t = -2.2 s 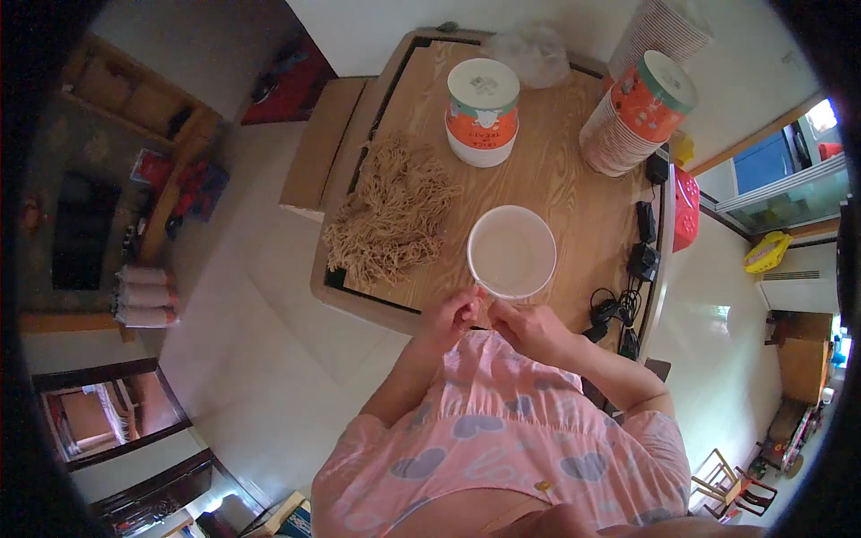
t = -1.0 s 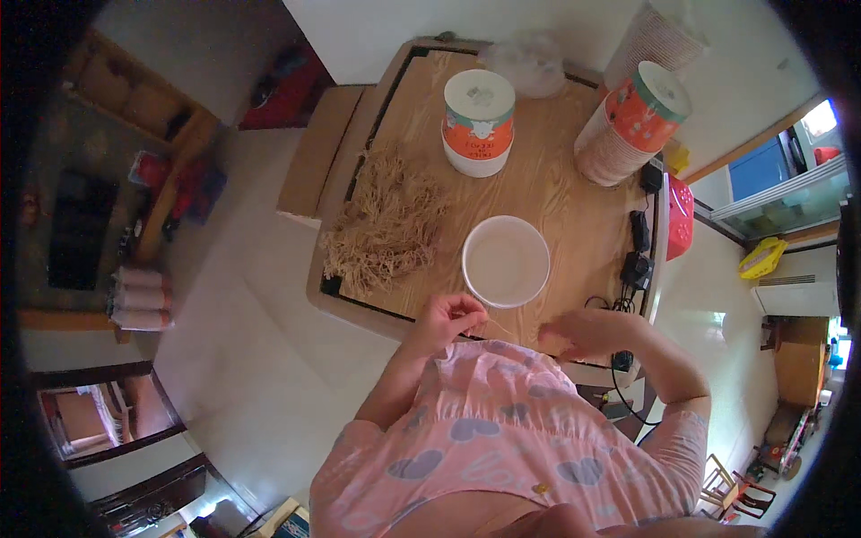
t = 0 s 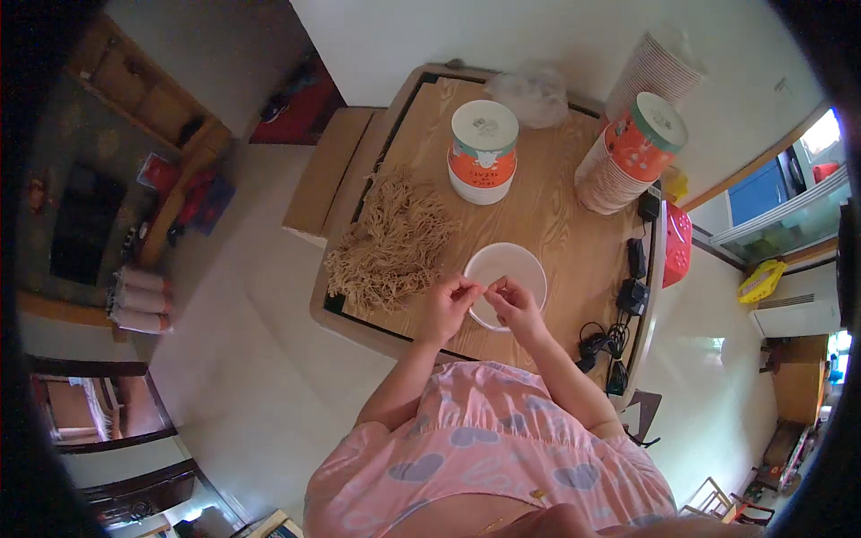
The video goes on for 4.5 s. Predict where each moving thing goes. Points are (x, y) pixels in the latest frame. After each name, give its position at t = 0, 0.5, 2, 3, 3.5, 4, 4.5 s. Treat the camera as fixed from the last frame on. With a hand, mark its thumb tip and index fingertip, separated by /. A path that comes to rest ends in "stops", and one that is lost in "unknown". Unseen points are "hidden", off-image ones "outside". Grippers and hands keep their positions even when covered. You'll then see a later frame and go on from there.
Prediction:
short tan rope: (486, 288) (485, 287) (482, 301) (478, 313) (480, 309) (495, 283) (479, 292)
left hand: (479, 289)/(478, 288) (476, 296)/(481, 294) (478, 299)/(477, 304) (474, 315)/(473, 311) (474, 309)/(473, 306) (473, 284)/(465, 267) (475, 289)/(477, 301)
right hand: (489, 293)/(492, 296) (497, 293)/(496, 298) (488, 303)/(490, 303) (486, 315)/(487, 313) (488, 309)/(488, 310) (497, 285)/(498, 288) (486, 298)/(488, 297)

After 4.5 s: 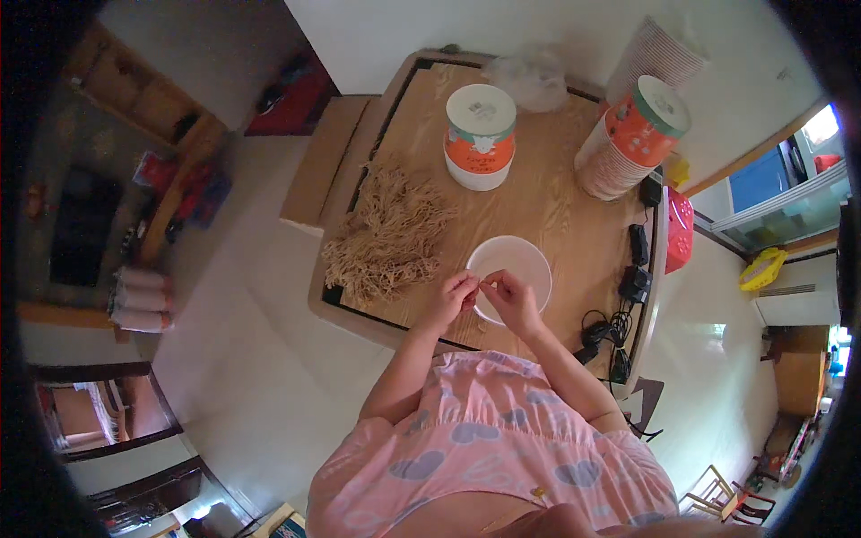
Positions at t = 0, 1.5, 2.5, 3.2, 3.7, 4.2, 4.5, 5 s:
orange paper bucket with white interior: (509, 278) (508, 281) (517, 286) (525, 300) (531, 314) stops
short tan rope: (479, 281) (477, 256) (483, 263) (485, 267) (499, 271) (510, 268) (501, 263) (505, 268)
left hand: (475, 278)/(477, 290) (462, 259)/(467, 246) (475, 263)/(476, 258) (484, 274)/(485, 270) (496, 267)/(495, 263) (506, 276)/(501, 277) stops
right hand: (486, 287)/(488, 286) (484, 260)/(486, 263) (486, 264)/(488, 265) (491, 266)/(493, 266) (502, 271)/(505, 268) (508, 252)/(513, 258) (503, 253)/(514, 263) (507, 264)/(512, 265)

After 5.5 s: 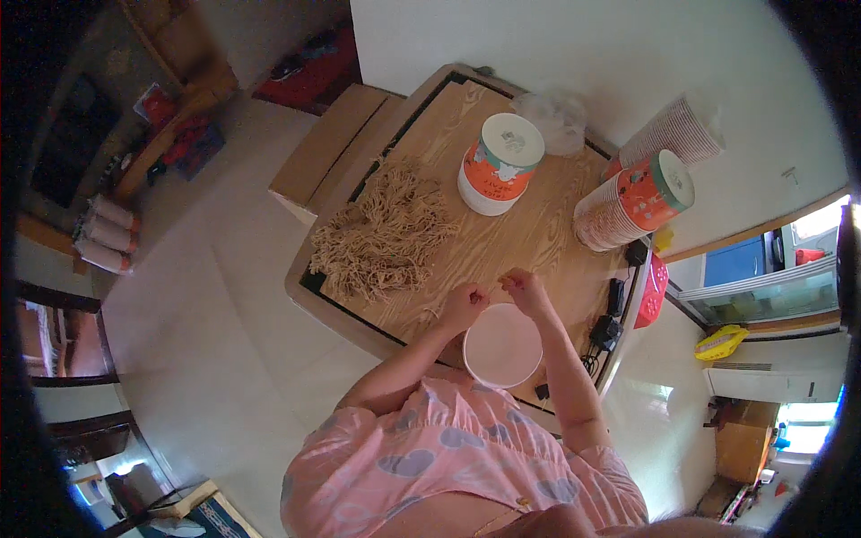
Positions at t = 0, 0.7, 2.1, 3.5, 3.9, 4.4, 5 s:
short tan rope: (494, 288) (489, 289) (484, 295) (484, 292) (477, 295) (475, 301) (474, 303)
left hand: (489, 300)/(484, 298) (486, 297)/(480, 297) (480, 294)/(480, 297) (480, 297)/(478, 294) (469, 300)/(468, 297) stops
right hand: (501, 284)/(502, 284) (494, 286)/(501, 287) (491, 298)/(493, 295) (489, 295)/(492, 292) (480, 301)/(483, 292) (479, 305)/(483, 296) (480, 307)/(482, 304)

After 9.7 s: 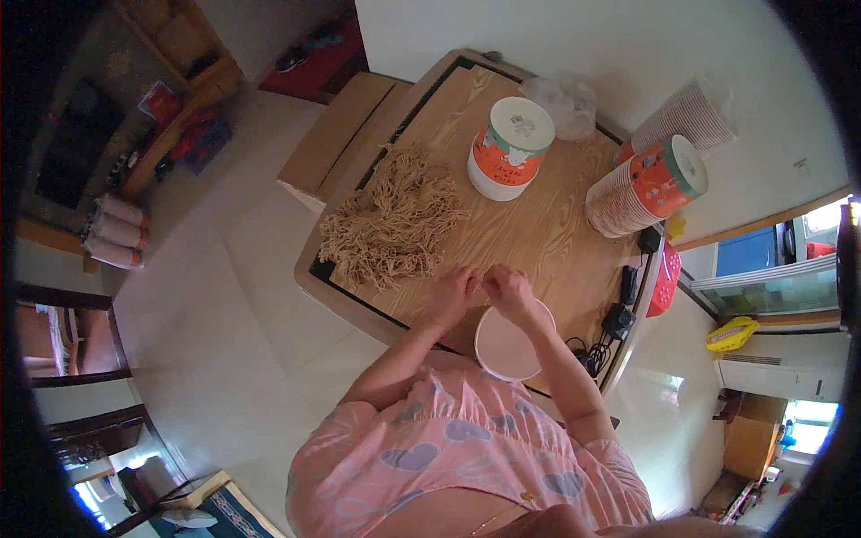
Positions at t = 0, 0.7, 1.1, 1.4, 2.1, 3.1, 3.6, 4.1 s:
short tan rope: (480, 284) (489, 274) (485, 273) (492, 272) (500, 262) (500, 276) (503, 268) (502, 266)
left hand: (474, 281)/(471, 277) (480, 270)/(478, 267) (480, 271)/(476, 268) (487, 270)/(487, 274) (495, 259)/(496, 254) (500, 265)/(498, 263) (504, 258)/(503, 255) (500, 248)/(498, 247)
right hand: (488, 284)/(490, 282) (499, 275)/(500, 271) (493, 276)/(496, 274) (498, 275)/(501, 273) (501, 264)/(504, 273) (505, 279)/(507, 284) stops

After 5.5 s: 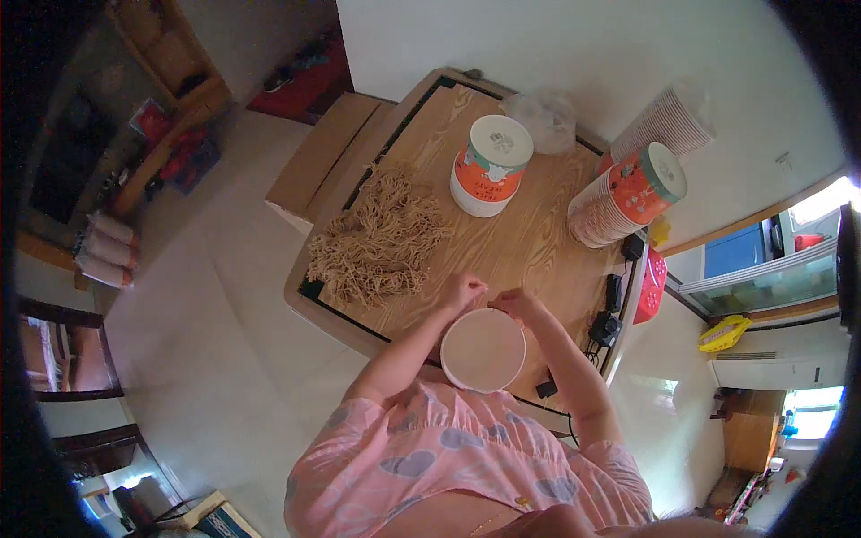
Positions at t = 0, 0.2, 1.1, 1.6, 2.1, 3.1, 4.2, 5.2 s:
orange paper bucket with white interior: (483, 350) (483, 354) (479, 319) (482, 315) (483, 342) (480, 346) (485, 333) (487, 300)
short tan rope: (487, 299) (486, 308) (482, 314) (487, 302) (483, 322) (482, 322) (490, 297) (501, 326)
left hand: (484, 290)/(484, 286) (479, 303)/(478, 299) (486, 303)/(486, 300) (490, 287)/(482, 286) (479, 295)/(482, 288) (479, 321)/(479, 313) (464, 296)/(461, 291) (495, 332)/(493, 327)
right hand: (490, 302)/(492, 307) (491, 311)/(494, 316) (492, 321)/(492, 319) (495, 315)/(501, 309) (507, 323)/(506, 317) (505, 333)/(495, 327) (520, 312)/(521, 304) (514, 310)/(504, 316)

